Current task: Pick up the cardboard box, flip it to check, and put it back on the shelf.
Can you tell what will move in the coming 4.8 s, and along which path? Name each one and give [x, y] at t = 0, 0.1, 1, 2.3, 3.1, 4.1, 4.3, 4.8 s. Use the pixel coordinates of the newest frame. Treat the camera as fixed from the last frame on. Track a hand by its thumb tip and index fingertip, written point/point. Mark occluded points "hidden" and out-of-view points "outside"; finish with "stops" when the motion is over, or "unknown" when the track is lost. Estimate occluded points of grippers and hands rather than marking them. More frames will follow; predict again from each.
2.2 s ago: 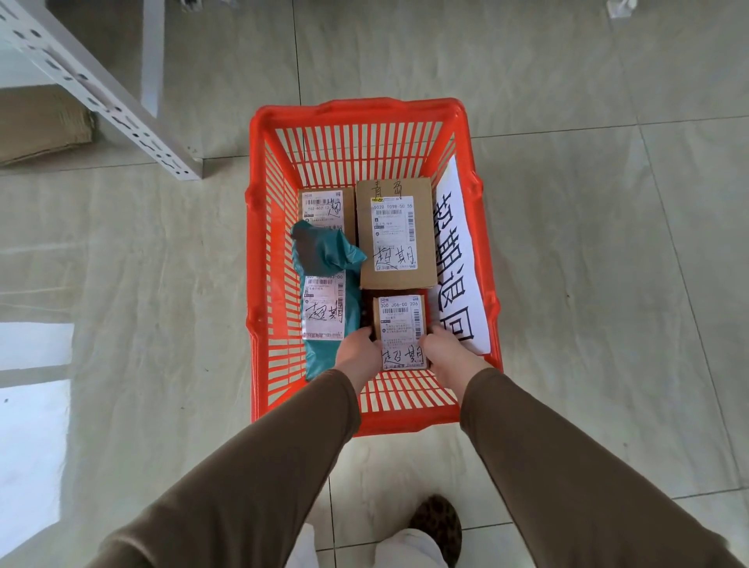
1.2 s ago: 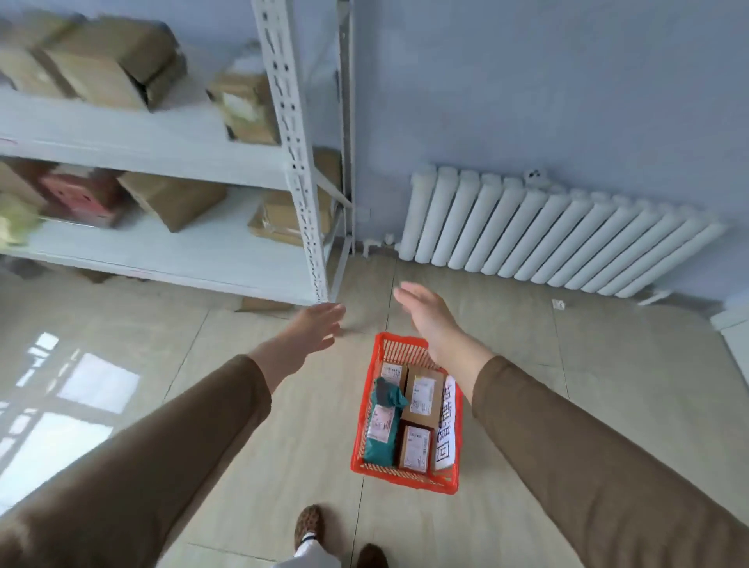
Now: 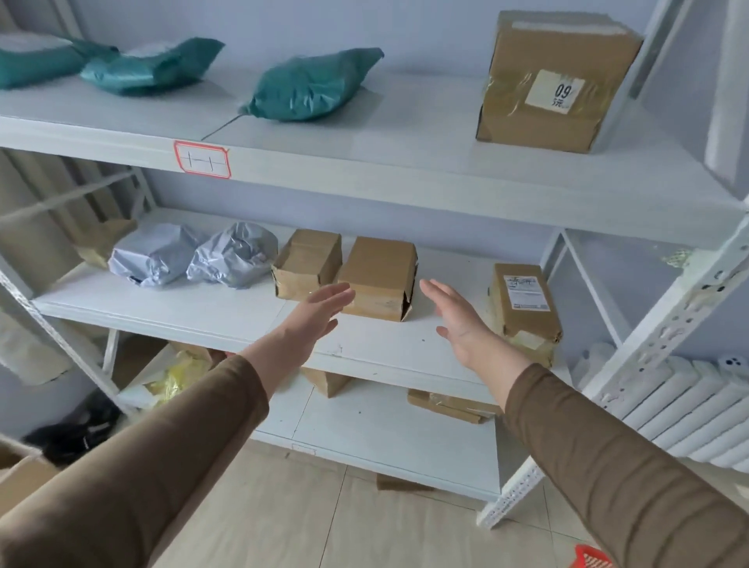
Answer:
large cardboard box: [379, 276] [379, 276] [375, 270] [295, 349] [343, 345] [375, 311] [388, 282] [404, 281]
left hand: [354, 295]/[353, 289] [347, 288]/[345, 281] [354, 271]/[358, 270] [185, 310]/[259, 377] [278, 392]/[291, 325] [347, 328]/[358, 319] [372, 286]/[375, 287] [392, 279]/[396, 281]
right hand: [421, 280]/[429, 279] [412, 270]/[423, 272] [393, 272]/[405, 276] [359, 434]/[371, 384] [422, 382]/[380, 367] [398, 346]/[387, 355] [413, 301]/[394, 311] [421, 284]/[413, 288]

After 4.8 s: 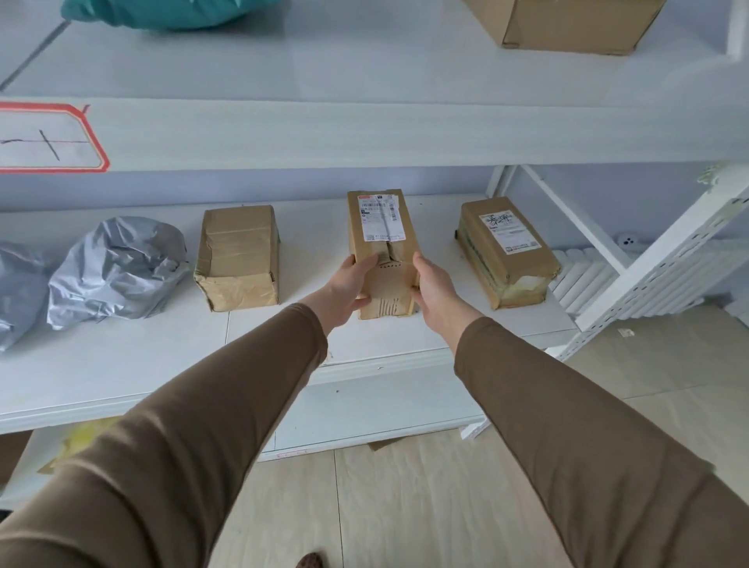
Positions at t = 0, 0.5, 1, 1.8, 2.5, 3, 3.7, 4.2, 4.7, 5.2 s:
creased medium cardboard box: [239, 256] [239, 256] [239, 256] [214, 268] outside outside [129, 527] [196, 449] [236, 298] [248, 264]
left hand: [378, 255]/[376, 255] [358, 257]/[332, 261] [199, 251]/[182, 249] [183, 282]/[192, 283] outside outside outside [144, 544]/[139, 435] [207, 313]/[216, 323] [228, 276]/[240, 277]
right hand: [414, 254]/[404, 260] [416, 240]/[433, 230] [259, 244]/[284, 233] [233, 282]/[252, 283] outside outside/[220, 566] outside/[221, 503] [233, 496]/[260, 460] [260, 296]/[276, 309] [275, 269]/[269, 284]

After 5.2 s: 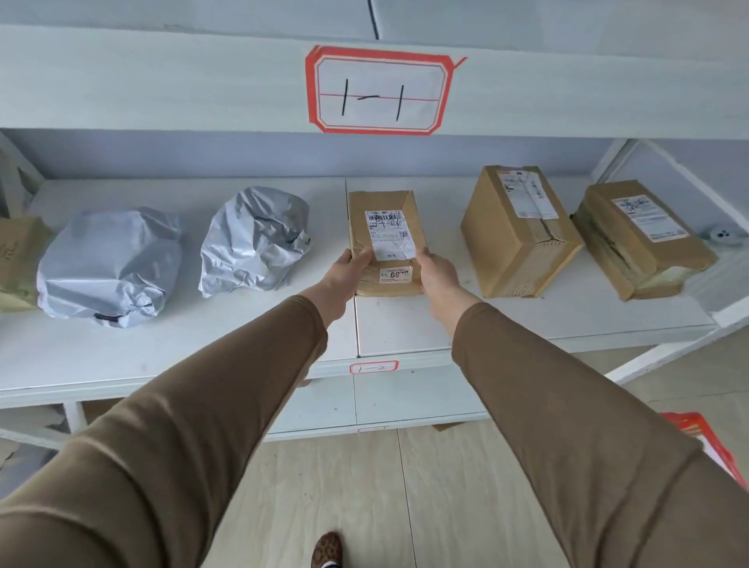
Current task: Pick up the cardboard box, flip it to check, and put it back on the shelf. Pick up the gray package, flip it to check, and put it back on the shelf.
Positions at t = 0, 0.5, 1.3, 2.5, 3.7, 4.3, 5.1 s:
small crumpled gray package: [254, 240] [254, 240] [251, 240] outside [243, 340] [265, 232] [280, 236]
left hand: [374, 253]/[377, 254] [326, 270]/[299, 250] [230, 236]/[232, 245] outside/[96, 557] [149, 391]/[148, 365] [253, 259]/[244, 241] [64, 264]/[32, 241]
right hand: [419, 248]/[407, 262] [383, 249]/[396, 222] [247, 229]/[271, 226] outside [255, 377]/[303, 346] [277, 242]/[287, 250] [137, 251]/[169, 224]

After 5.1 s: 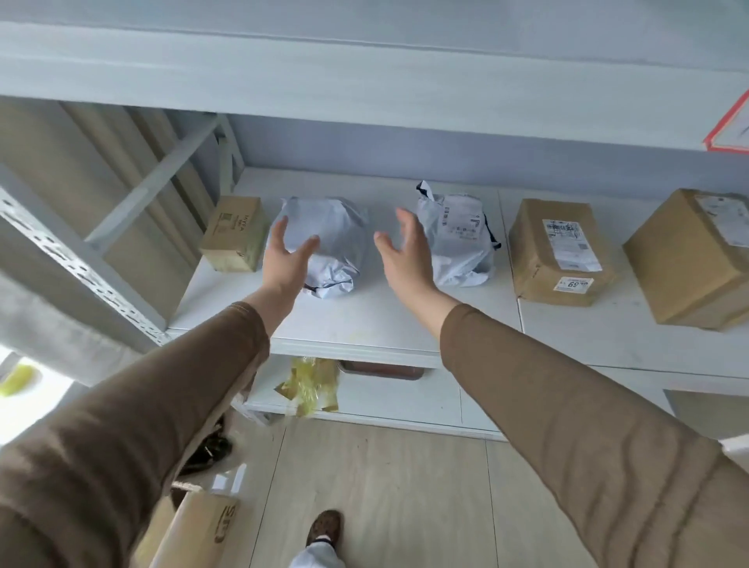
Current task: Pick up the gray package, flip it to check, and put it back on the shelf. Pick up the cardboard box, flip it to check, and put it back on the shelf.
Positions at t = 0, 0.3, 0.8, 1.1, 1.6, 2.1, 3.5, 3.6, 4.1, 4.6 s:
larger gray package: [324, 244] [315, 242] [305, 242] [299, 267] [303, 315] [364, 381] [329, 225] [332, 221] [324, 231] [324, 231]
left hand: [316, 238]/[289, 217] [286, 241]/[275, 231] [286, 250]/[281, 247] [253, 270]/[244, 278] [246, 385]/[291, 329] [253, 355]/[275, 354] [318, 239]/[309, 238] [321, 235]/[314, 235] [264, 227]/[248, 208] [211, 226]/[218, 237]
right hand: [378, 235]/[397, 214] [332, 233]/[351, 239] [328, 247]/[324, 247] [333, 292]/[345, 283] [386, 414]/[405, 352] [534, 349]/[404, 351] [353, 235]/[359, 243] [354, 235]/[358, 236] [301, 238]/[309, 210] [233, 229]/[243, 231]

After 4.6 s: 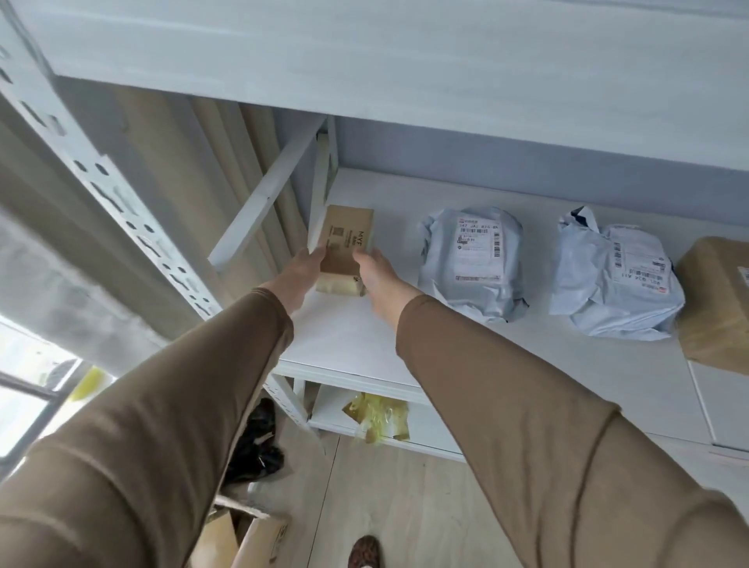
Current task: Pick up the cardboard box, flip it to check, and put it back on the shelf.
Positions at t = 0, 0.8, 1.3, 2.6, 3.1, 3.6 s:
small printed cardboard box: [343, 248] [571, 478] outside outside [569, 475] [355, 323]
left hand: [321, 243]/[321, 253] outside/[503, 539] outside outside outside/[567, 503] [347, 361]/[341, 336]
right hand: [349, 249]/[352, 248] outside/[660, 528] unknown

